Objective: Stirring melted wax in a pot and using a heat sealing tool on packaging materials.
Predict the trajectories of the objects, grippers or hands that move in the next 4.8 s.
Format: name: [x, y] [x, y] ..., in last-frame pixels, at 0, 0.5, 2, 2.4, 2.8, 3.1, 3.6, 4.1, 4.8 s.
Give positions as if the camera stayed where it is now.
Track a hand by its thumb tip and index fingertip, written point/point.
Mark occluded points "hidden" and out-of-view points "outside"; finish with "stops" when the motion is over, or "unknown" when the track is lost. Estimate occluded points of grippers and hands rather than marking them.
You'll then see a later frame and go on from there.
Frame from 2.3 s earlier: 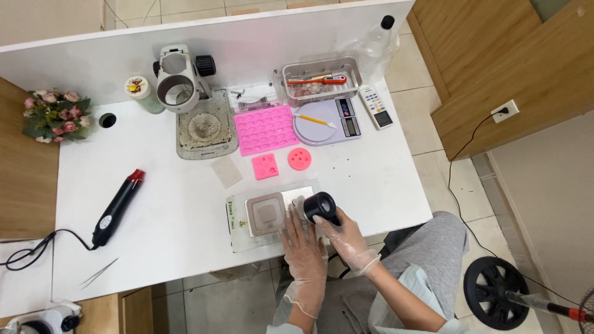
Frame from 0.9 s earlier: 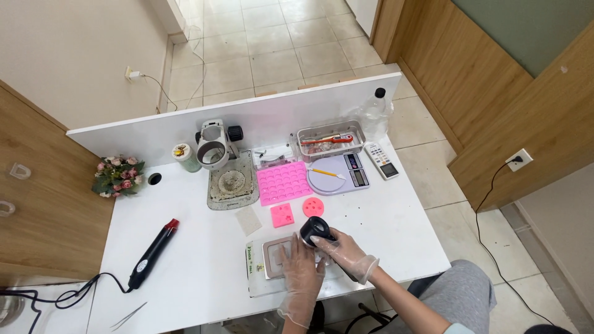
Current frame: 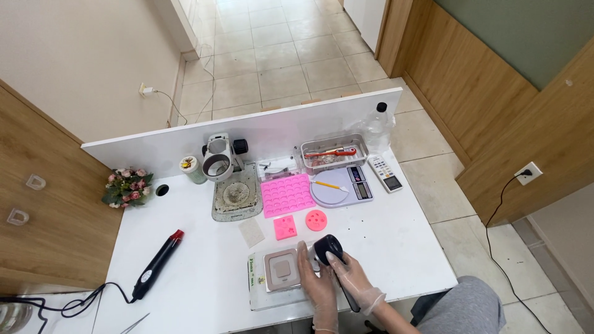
black handheld tool with round head: [331, 253] [325, 258] [316, 259] [317, 262] [319, 260] [320, 262] [323, 260] [323, 260] [346, 248]
left hand: [321, 264]/[301, 243] [320, 261]/[302, 244] [306, 259]/[302, 244] [305, 259]/[298, 243] [297, 255]/[302, 242] [298, 255]/[303, 242] [308, 256]/[304, 240] [313, 255]/[303, 240] [328, 260]/[301, 244]
right hand: [327, 256]/[327, 253] [319, 260]/[325, 257] [304, 271]/[326, 263] [306, 274]/[328, 261] [307, 270]/[326, 263] [307, 271]/[327, 265] [311, 273]/[330, 265] [310, 271]/[333, 265] [334, 252]/[341, 256]

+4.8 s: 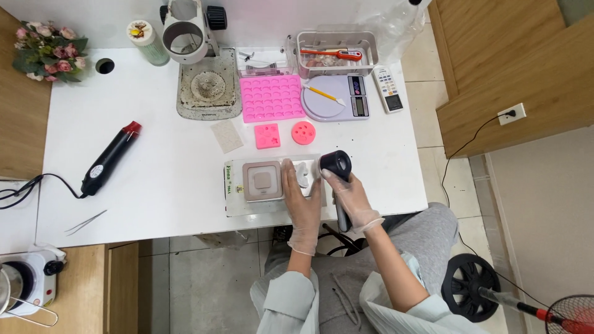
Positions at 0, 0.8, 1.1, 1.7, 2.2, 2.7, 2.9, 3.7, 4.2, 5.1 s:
black handheld tool with round head: [338, 171] [322, 170] [325, 169] [316, 169] [313, 171] [313, 173] [312, 173] [302, 173] [308, 164] [311, 177]
left hand: [317, 182]/[290, 161] [311, 188]/[288, 170] [312, 187]/[289, 166] [308, 186]/[287, 165] [307, 188]/[287, 166] [304, 192]/[289, 164] [305, 191]/[287, 164] [297, 191]/[281, 160] [305, 183]/[290, 159] [307, 188]/[290, 164]
right hand: [325, 174]/[329, 177] [326, 161]/[316, 177] [336, 152]/[319, 179] [312, 166]/[316, 172] [303, 177]/[308, 170] [304, 176]/[312, 166] [304, 177]/[309, 166] [294, 179]/[302, 161] [302, 163]/[304, 165] [311, 162]/[304, 174]

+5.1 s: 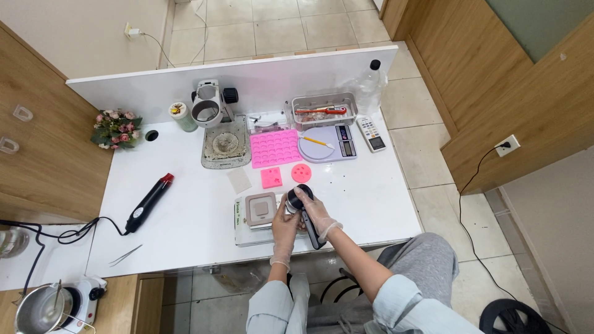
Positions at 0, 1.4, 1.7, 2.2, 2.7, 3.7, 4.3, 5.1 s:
left hand: [299, 213]/[285, 194] [289, 209]/[273, 198] [292, 211]/[274, 195] stops

